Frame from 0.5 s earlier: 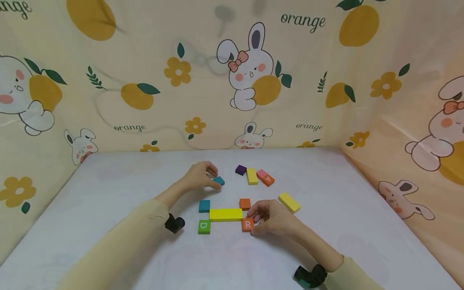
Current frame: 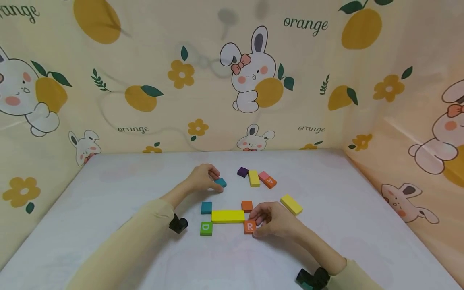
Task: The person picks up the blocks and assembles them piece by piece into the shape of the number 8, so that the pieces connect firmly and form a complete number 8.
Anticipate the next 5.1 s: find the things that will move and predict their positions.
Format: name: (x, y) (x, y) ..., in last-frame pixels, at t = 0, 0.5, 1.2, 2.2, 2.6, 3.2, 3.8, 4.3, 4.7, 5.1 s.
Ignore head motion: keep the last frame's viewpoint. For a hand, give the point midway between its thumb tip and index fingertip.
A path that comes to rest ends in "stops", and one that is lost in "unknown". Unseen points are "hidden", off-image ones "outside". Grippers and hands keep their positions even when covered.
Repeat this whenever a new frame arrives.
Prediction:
teal square block: (220, 183) (219, 184) (208, 209) (210, 248) (210, 244) stops
left hand: (226, 182) (223, 182) (212, 211) (213, 250) (213, 248) (213, 246) (213, 245) (212, 244) (205, 221) (210, 221)

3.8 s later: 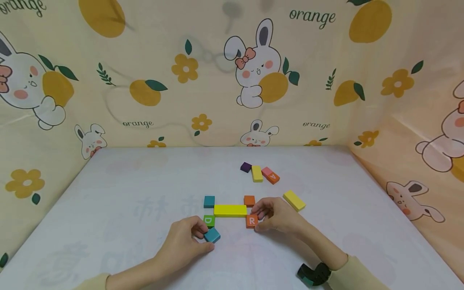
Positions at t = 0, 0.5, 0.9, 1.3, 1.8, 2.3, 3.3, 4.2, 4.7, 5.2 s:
left hand: (215, 239) (215, 238) (208, 215) (213, 215) stops
right hand: (257, 219) (257, 219) (257, 219) (258, 219) (257, 219) (257, 219) (272, 196) (283, 173) (281, 177) (280, 178)

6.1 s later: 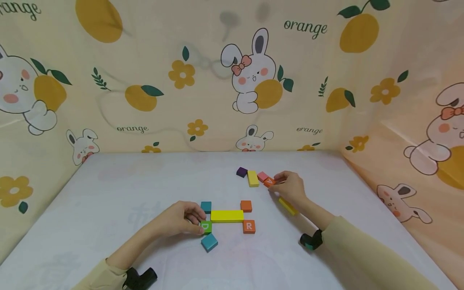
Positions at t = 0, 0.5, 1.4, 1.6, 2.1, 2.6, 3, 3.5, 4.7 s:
orange block with letter A: (269, 183) (268, 191) (247, 238) (247, 240) (248, 241) (246, 240) (246, 241) (245, 242) (245, 238)
right hand: (276, 183) (274, 193) (254, 239) (255, 242) (256, 244) (254, 242) (256, 242) (257, 243) (289, 193)

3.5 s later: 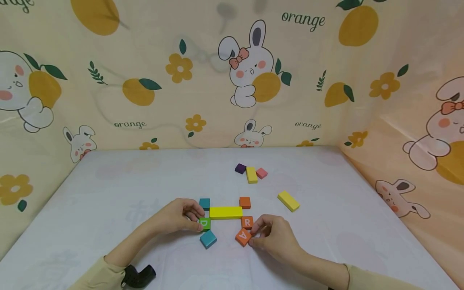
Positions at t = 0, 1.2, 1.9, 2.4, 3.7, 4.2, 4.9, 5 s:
right hand: (256, 237) (288, 187) (296, 185) (293, 190) (293, 195) stops

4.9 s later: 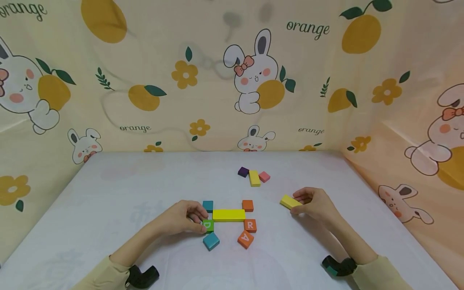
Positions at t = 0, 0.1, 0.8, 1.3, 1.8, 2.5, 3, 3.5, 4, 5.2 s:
pale yellow rectangular block: (291, 203) (291, 202) (283, 201) (268, 212) (241, 234) (229, 245) (230, 244) (230, 244) (232, 247) (230, 248)
right hand: (296, 203) (296, 202) (288, 201) (273, 213) (247, 234) (233, 246) (234, 245) (234, 245) (235, 247) (254, 240)

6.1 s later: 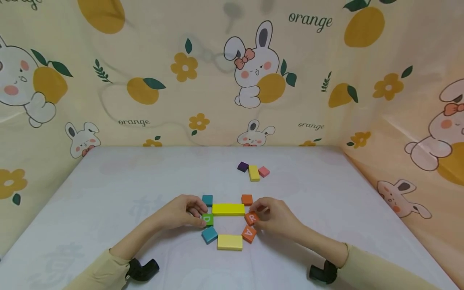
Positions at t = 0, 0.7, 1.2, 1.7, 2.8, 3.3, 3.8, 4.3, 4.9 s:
pink square block: (265, 172) (265, 172) (265, 172) (265, 172) (264, 171) (263, 172) (264, 173) (265, 169) (244, 184)
right hand: (256, 217) (255, 219) (257, 215) (267, 192) (269, 170) (268, 171) (269, 172) (270, 168) (250, 184)

